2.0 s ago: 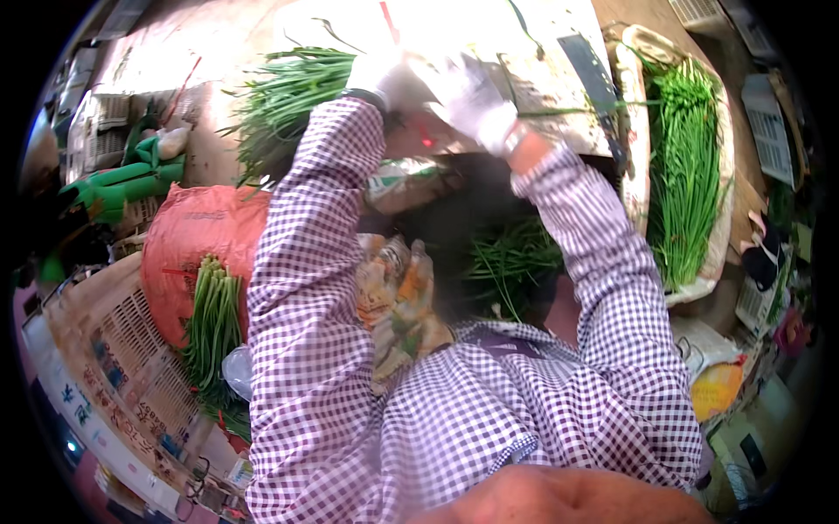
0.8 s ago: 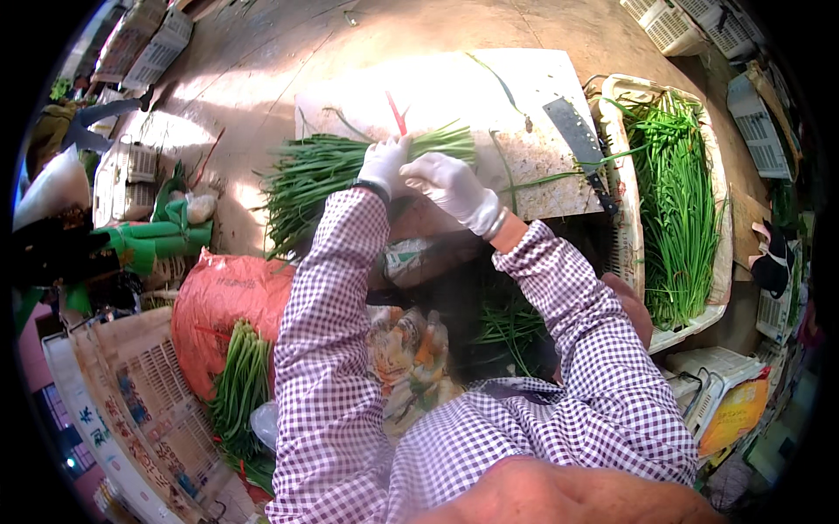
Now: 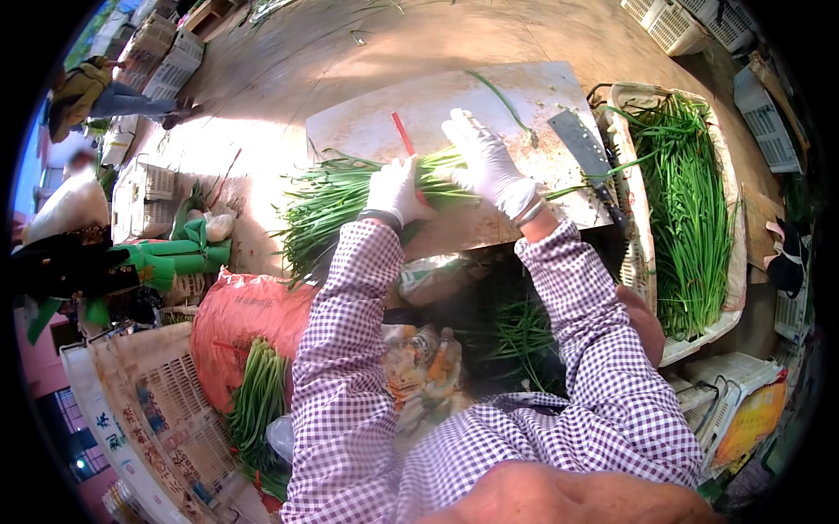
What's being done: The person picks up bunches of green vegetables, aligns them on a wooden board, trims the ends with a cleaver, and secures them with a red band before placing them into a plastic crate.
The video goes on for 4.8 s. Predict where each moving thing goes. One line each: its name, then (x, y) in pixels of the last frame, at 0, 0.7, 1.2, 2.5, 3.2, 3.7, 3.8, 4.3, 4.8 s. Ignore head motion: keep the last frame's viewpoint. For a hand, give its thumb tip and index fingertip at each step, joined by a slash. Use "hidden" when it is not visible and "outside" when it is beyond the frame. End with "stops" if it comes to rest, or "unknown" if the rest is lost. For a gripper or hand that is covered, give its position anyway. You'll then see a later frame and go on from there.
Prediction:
bunch of green chives: (351, 196) (344, 208) (346, 212) (350, 206) (322, 190) (330, 202) stops
red band: (405, 138) (408, 145) (408, 153) (421, 193) (413, 153) (415, 173) (410, 159) (413, 173) (417, 189)
left hand: (430, 213)/(415, 159) (432, 213)/(414, 165) (429, 202)/(408, 169) (433, 195)/(425, 192) (404, 129)/(405, 129) (410, 137)/(416, 137) (417, 140)/(420, 140) (442, 161)/(439, 159) (388, 162)/(380, 167)
right hand: (445, 159)/(445, 126) (408, 139)/(413, 128) (403, 144)/(409, 137) (432, 181)/(426, 166) (412, 136)/(416, 132) (413, 158)/(413, 158) (417, 171)/(415, 168) (409, 213)/(410, 199) (414, 173)/(419, 172)

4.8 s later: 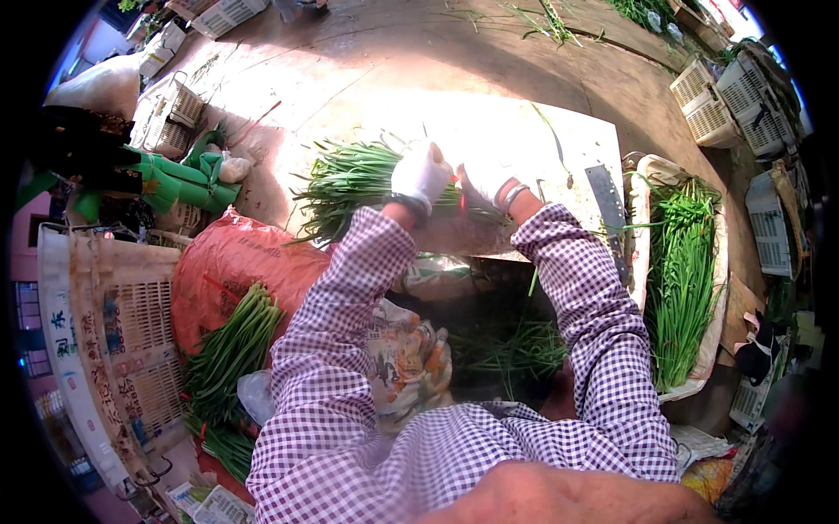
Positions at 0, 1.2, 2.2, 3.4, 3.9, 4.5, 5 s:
bunch of green chives: (374, 181) (388, 185) (406, 178) (425, 208) (420, 206) (417, 210) (425, 211)
steel cleaver: (606, 204) (606, 204) (613, 210) (558, 246) (534, 249) (529, 206) (541, 224)
left hand: (446, 157)/(435, 159) (466, 196)/(465, 193) (475, 201)/(475, 152) (502, 238)/(503, 184) (499, 216)/(494, 188) (503, 223)/(498, 190) (491, 242)/(497, 181)
right hand: (460, 176)/(464, 177) (461, 175)/(465, 173) (588, 238)/(592, 236) (547, 293)/(552, 297) (526, 288)/(534, 289) (516, 242)/(515, 243) (530, 267)/(534, 274)

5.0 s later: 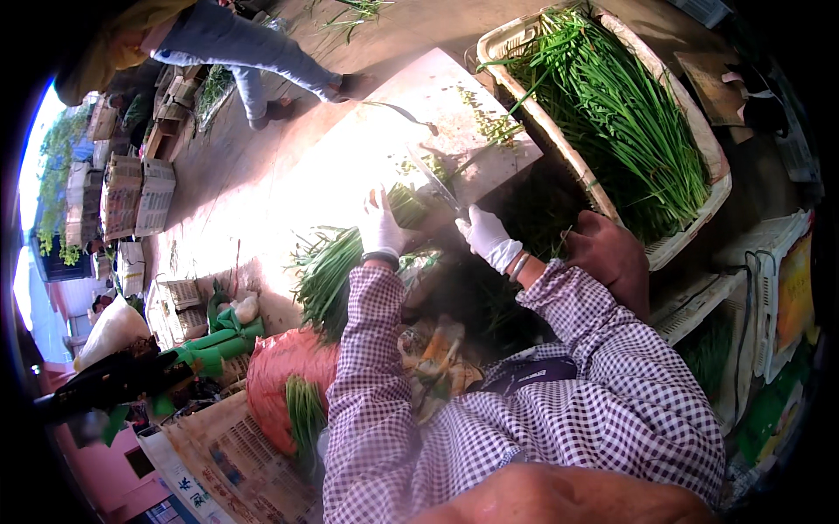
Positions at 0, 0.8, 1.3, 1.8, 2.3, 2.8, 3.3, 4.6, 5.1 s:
bunch of green chives: (347, 252) (357, 281) (423, 327) (492, 387) (499, 345) (623, 349) (702, 384) (759, 405) (678, 386)
red band: hidden (360, 299) (420, 306) (442, 377) (553, 380) (633, 409) (680, 402) (736, 401) (669, 361)
steel cleaver: (437, 183) (490, 173) (442, 153) (450, 151) stops
left hand: (415, 229)/(378, 186) (378, 298)/(360, 241) (436, 300)/(424, 259) (497, 347)/(467, 298) (507, 354)/(476, 318) (563, 312)/(583, 292) (623, 322)/(655, 303) (750, 410)/(779, 355) (692, 286)/(694, 253)
right hand: (456, 223)/(469, 224) (491, 197)/(484, 186) (442, 219)/(432, 178) (516, 232)/(505, 225) (538, 326)/(521, 296) (635, 303)/(631, 276) (648, 408)/(678, 335) (746, 402)/(749, 391) (679, 378)/(669, 370)

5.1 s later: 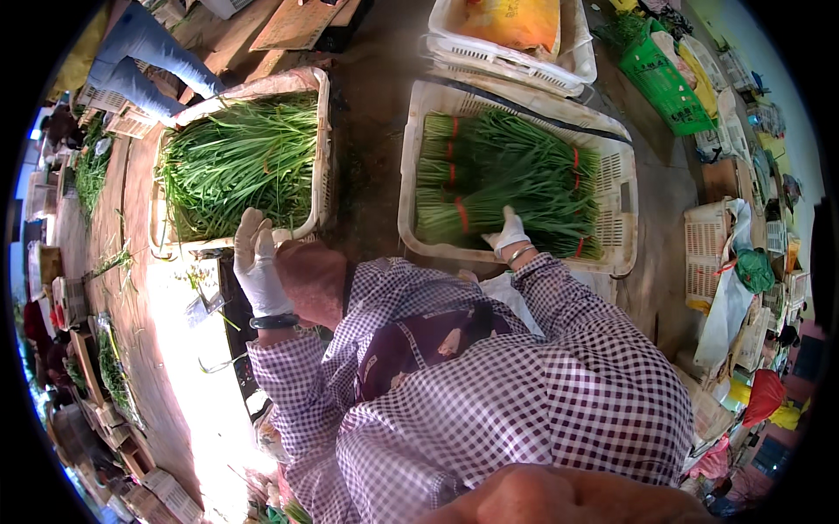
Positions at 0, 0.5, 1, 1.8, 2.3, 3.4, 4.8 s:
bunch of green chives: (505, 212) (501, 203) (522, 194) (491, 209) (470, 217) hidden hidden
red band: (463, 215) (448, 217) (490, 194) (446, 230) (434, 228) hidden hidden
loose bunch of green chives: hidden hidden hidden hidden (232, 180) (247, 168) (237, 177)
left hand: (266, 230)/(251, 212) (278, 259)/(264, 244) (264, 283)/(257, 272) (271, 280)/(266, 270) (276, 217)/(270, 203) (288, 164)/(296, 172) (270, 169)/(285, 165)
right hand: (505, 203)/(496, 209) (457, 229)/(448, 192) (501, 212)/(487, 177) (450, 245)/(441, 205) (359, 150)/(360, 147) (299, 125)/(312, 104) (284, 160)/(301, 163)

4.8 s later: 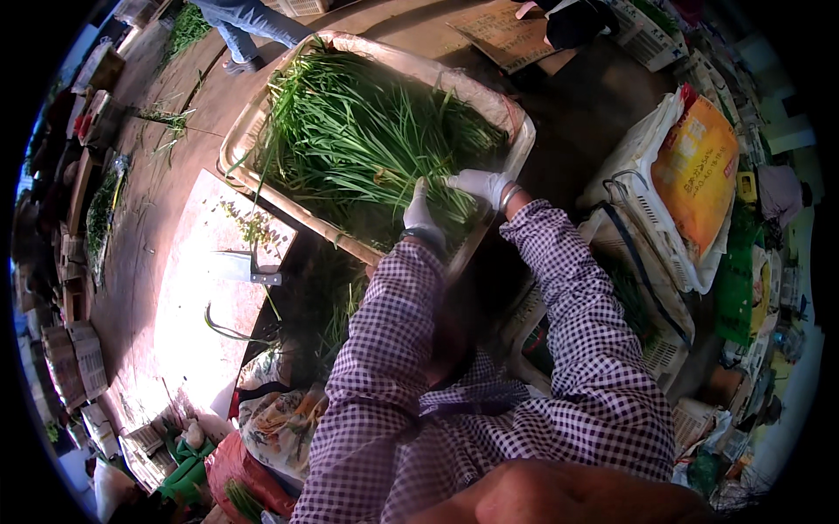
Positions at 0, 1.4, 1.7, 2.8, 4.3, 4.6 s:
loose bunch of green chives: (387, 168) (161, 331) (207, 329) (203, 342) (207, 340) (210, 336)
left hand: (418, 179)/(431, 183) (215, 345)/(222, 327) (238, 334)/(254, 331) (247, 330)/(245, 359) (253, 336)/(251, 358) (256, 334)/(254, 353)
right hand: (440, 182)/(446, 191) (222, 350)/(217, 331) (242, 318)/(253, 295) (238, 317)/(244, 305) (250, 312)/(253, 304) (266, 316)/(267, 300)

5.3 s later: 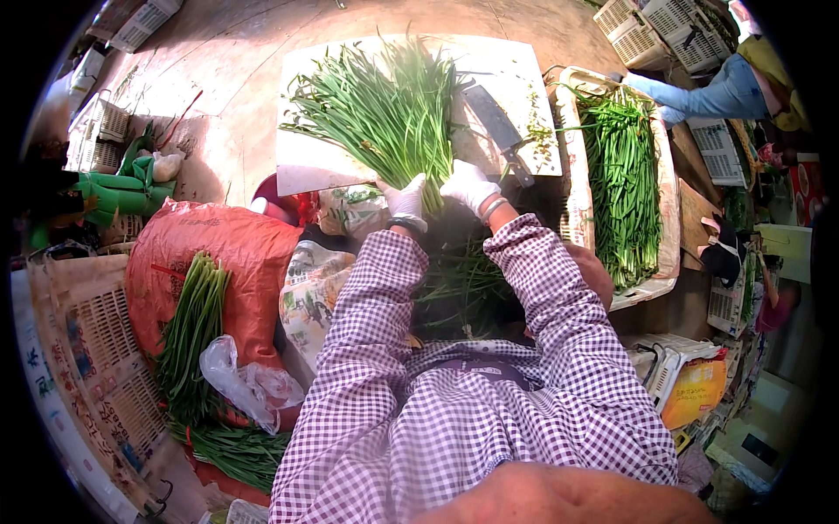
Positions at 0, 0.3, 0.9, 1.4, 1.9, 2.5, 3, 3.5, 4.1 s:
loose bunch of green chives: (393, 124) (391, 126) (386, 133) (386, 128) (383, 128) (386, 130) (386, 127) (391, 128) (362, 129)
small handful of green chives: hidden hidden (440, 116) (466, 55) hidden hidden hidden (563, 89) (694, 303)
left hand: (422, 175)/(378, 178) (409, 180)/(384, 185) (436, 189)/(434, 187) (439, 190)/(435, 185) (439, 198)/(432, 181) (435, 186)/(436, 180) (432, 186)/(437, 182) (435, 188)/(433, 189) (409, 180)/(414, 185)
right hand: (439, 187)/(448, 173) (444, 175)/(453, 167) (461, 157)/(468, 165) (460, 112)/(461, 116) (426, 184)/(440, 173) (434, 178)/(445, 175) (434, 177)/(444, 175) (573, 137)/(576, 145) (674, 332)/(668, 326)

